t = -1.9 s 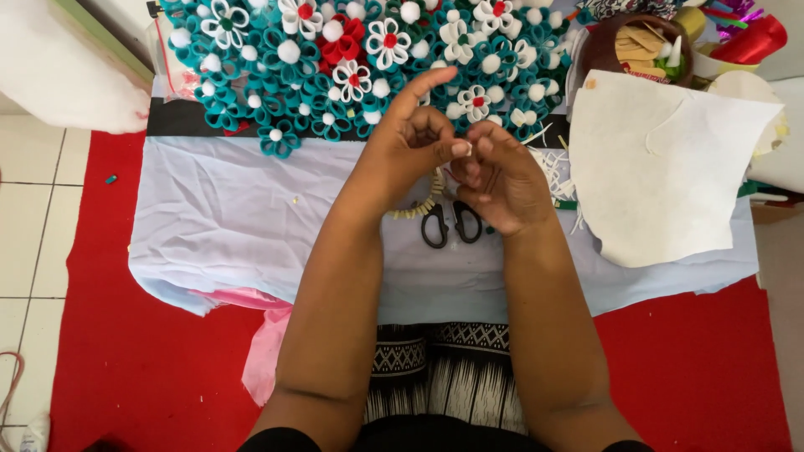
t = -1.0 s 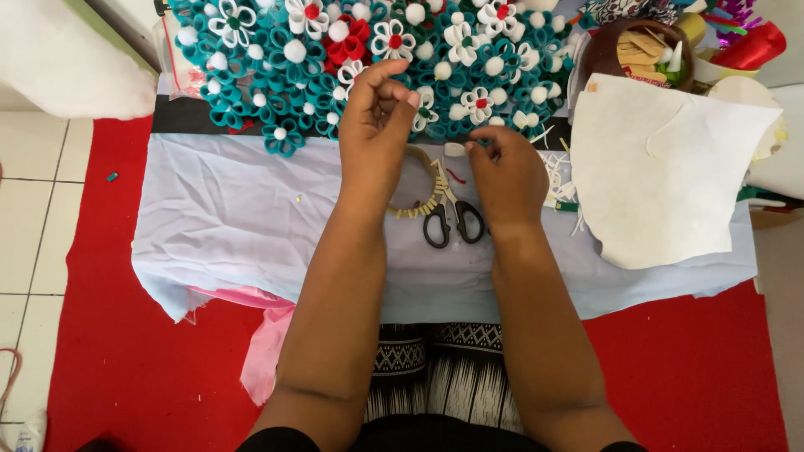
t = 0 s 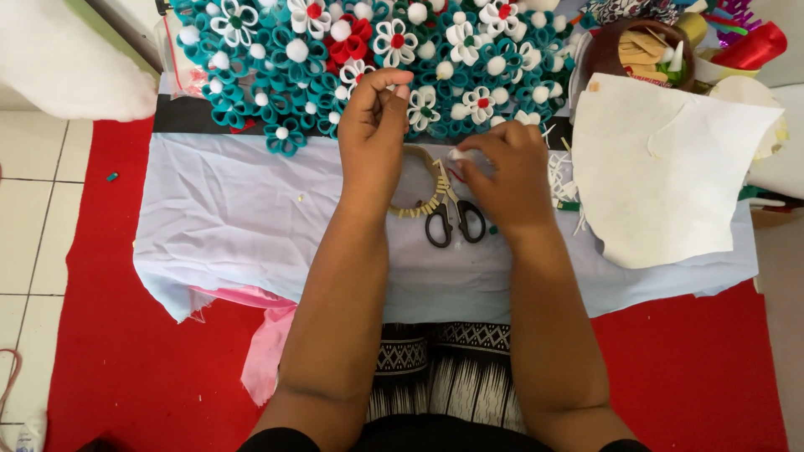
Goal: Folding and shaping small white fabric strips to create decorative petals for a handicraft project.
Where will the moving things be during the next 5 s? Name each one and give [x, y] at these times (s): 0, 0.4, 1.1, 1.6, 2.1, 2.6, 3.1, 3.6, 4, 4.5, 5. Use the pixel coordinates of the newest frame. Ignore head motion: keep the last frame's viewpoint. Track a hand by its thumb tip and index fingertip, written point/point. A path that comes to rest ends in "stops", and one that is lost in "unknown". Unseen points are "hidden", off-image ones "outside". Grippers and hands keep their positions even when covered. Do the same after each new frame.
white fabric petal: [463, 166] [443, 163] stops
white fabric petal: hidden [495, 154] [495, 154] [495, 154] [495, 154] [493, 156] [490, 139] [484, 141] [478, 142] [478, 145] [467, 146]
left hand: [401, 91]/[411, 80] [406, 93]/[415, 86] [408, 93]/[417, 86] [409, 93]/[418, 84] [407, 94]/[416, 85] [412, 100]/[422, 86] [478, 145]/[486, 131] [480, 145]/[484, 130] [475, 137]/[481, 133] [436, 109]/[446, 102] [407, 97]/[417, 83]
right hand: [462, 160]/[460, 146] [517, 142]/[509, 133] [492, 144]/[487, 141] [491, 143]/[486, 140] [521, 133]/[516, 129] [496, 159]/[495, 157] [483, 147]/[494, 142] [476, 147]/[488, 145] [462, 153]/[482, 129] [476, 152]/[483, 150] [461, 168]/[471, 159]

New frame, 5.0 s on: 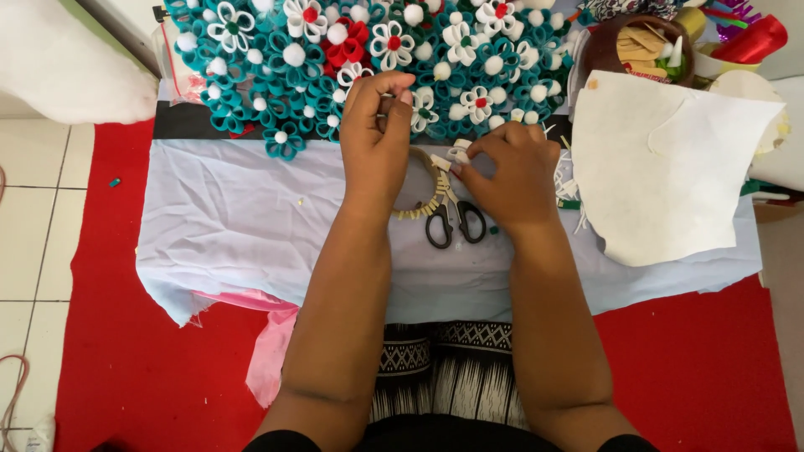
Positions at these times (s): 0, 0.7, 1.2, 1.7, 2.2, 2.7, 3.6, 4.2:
white fabric petal: [461, 157] [483, 140] [482, 147] [470, 162] [470, 162] [470, 162] hidden hidden
white fabric strip: [502, 212] [502, 212] [502, 212] [502, 212] [507, 218] [478, 140] [469, 132] [466, 133]
left hand: [402, 97]/[412, 83] [478, 154]/[480, 145] [475, 148]/[478, 140] [427, 105]/[436, 93] [426, 107]/[437, 96] [462, 139]/[472, 114] [466, 134]/[471, 121] [457, 127]/[457, 110]
right hand: [458, 167]/[469, 157] [484, 146]/[480, 135] [496, 136]/[494, 135] [496, 152]/[491, 133] [504, 192]/[494, 200] [486, 134]/[499, 122] [472, 138]/[478, 137] [470, 138]/[477, 134]

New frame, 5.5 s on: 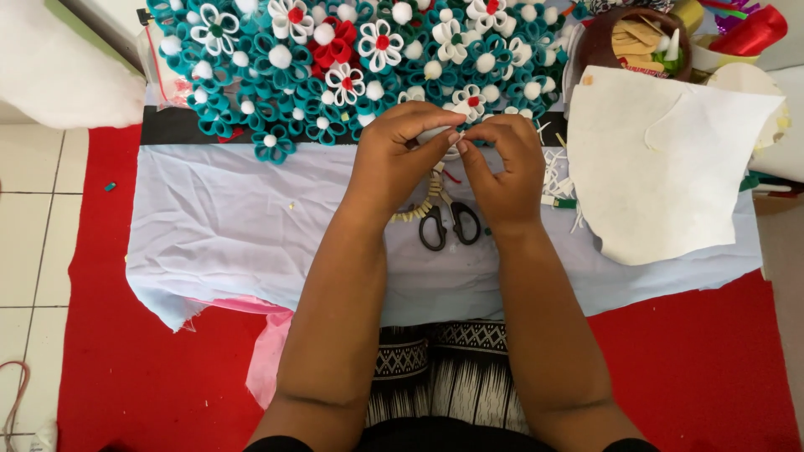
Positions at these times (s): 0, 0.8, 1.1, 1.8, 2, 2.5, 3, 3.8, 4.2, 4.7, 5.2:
white fabric strip: [435, 132] [441, 134] [441, 136] [440, 133] [440, 132] [438, 132] [437, 130] [440, 129] [435, 88] [440, 104] [449, 114]
left hand: [456, 132]/[461, 116] [463, 143]/[467, 119] [465, 148]/[468, 122] [462, 144]/[462, 113] [461, 145]/[460, 113] [461, 143]/[460, 113] [458, 138]/[460, 110] [456, 138]/[459, 113] [426, 112]/[440, 96] [431, 117]/[437, 88] [438, 125]/[444, 90]
right hand: [463, 133]/[464, 138] [483, 142]/[475, 148] [483, 144]/[477, 146] [481, 144]/[474, 150] [479, 139]/[470, 142] [471, 138]/[465, 141] [470, 135]/[465, 139] [477, 135]/[466, 135] [465, 142]/[461, 142] [481, 131]/[483, 118] [537, 126]/[532, 123]

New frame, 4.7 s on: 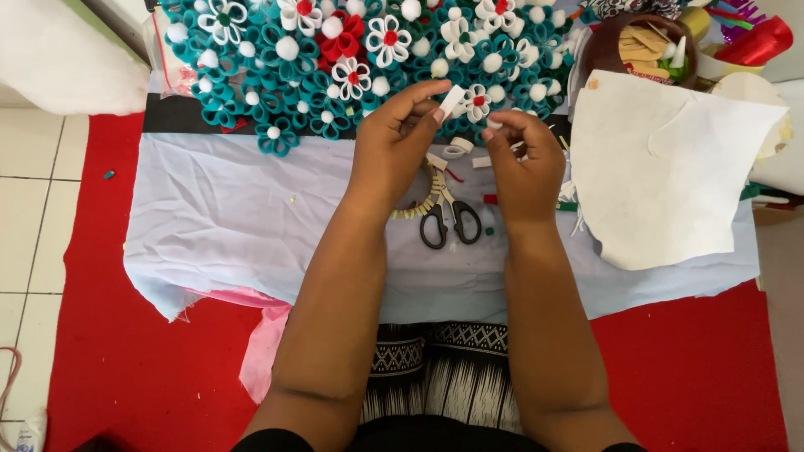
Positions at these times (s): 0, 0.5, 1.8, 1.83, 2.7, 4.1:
white fabric strip: [450, 102] [459, 112] [469, 123] [469, 125] [462, 130] [454, 142]
left hand: [440, 114]/[448, 85] [447, 122]/[455, 87] [446, 128]/[464, 93] [450, 129]/[467, 93] [457, 129]/[465, 95] [451, 142]/[463, 95]
right hand: [489, 130]/[492, 118] [547, 127]/[541, 124] [476, 131]/[476, 120] [477, 131]/[477, 119] [474, 137]/[477, 137] [472, 142]/[470, 147]

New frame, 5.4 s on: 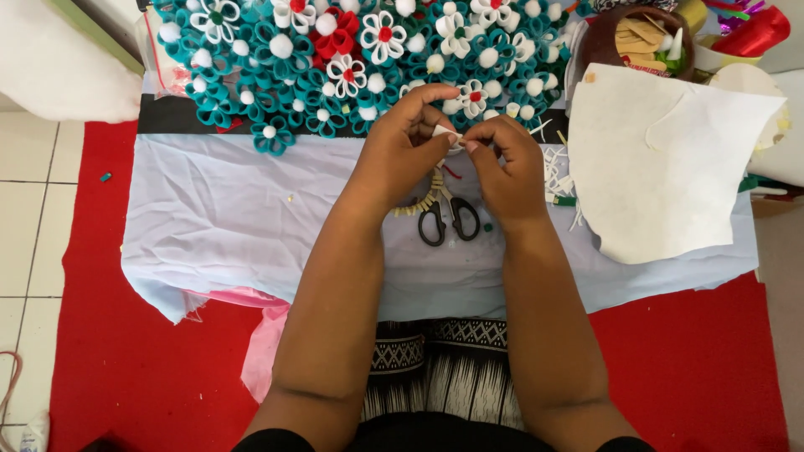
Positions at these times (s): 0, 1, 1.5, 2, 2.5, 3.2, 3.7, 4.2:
white fabric strip: [447, 134] [449, 133] [448, 132] [450, 134] [452, 128] [461, 131] [461, 135] [463, 140]
left hand: [452, 136]/[458, 95] [456, 134]/[456, 92] [456, 135]/[457, 92] [462, 138]/[461, 96] [457, 127]/[454, 86] [457, 125]/[464, 119] [455, 126]/[464, 124] [464, 130]/[469, 128]
right hand: [471, 140]/[463, 146] [466, 137]/[465, 143] [465, 139]/[466, 144] [465, 137]/[465, 143] [461, 137]/[463, 130] [469, 127]/[468, 126] [469, 129]/[469, 128] [476, 132]/[469, 135]

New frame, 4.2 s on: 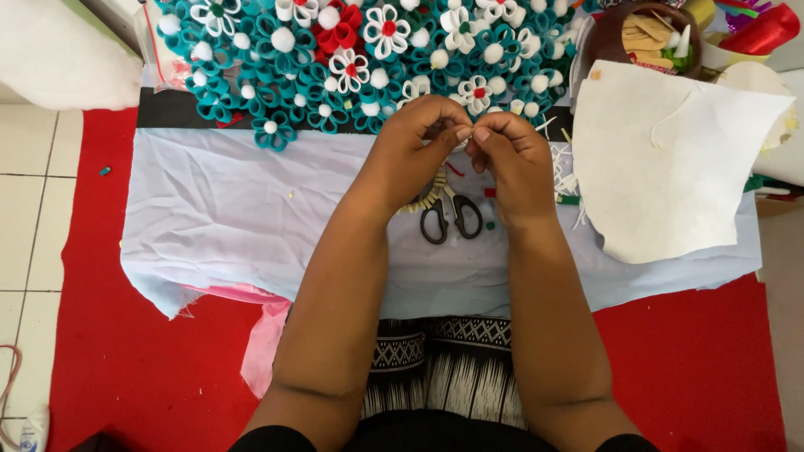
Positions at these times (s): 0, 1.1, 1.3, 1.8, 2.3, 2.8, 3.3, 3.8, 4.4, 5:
white fabric strip: [469, 136] [474, 146] [471, 134] [455, 137] [450, 147] stops
left hand: [469, 126]/[474, 124] [484, 150]/[482, 106] [476, 141]/[474, 105] [420, 90]/[425, 67] [422, 91]/[433, 76] [424, 93]/[436, 82] stops
right hand: [481, 128]/[474, 132] [487, 139]/[479, 137] [493, 127]/[481, 130] [469, 136]/[464, 134] [543, 140]/[532, 136] [563, 163]/[542, 152] [569, 152]/[532, 136] [557, 145]/[533, 124] [557, 148]/[534, 137] [534, 122]/[532, 100]

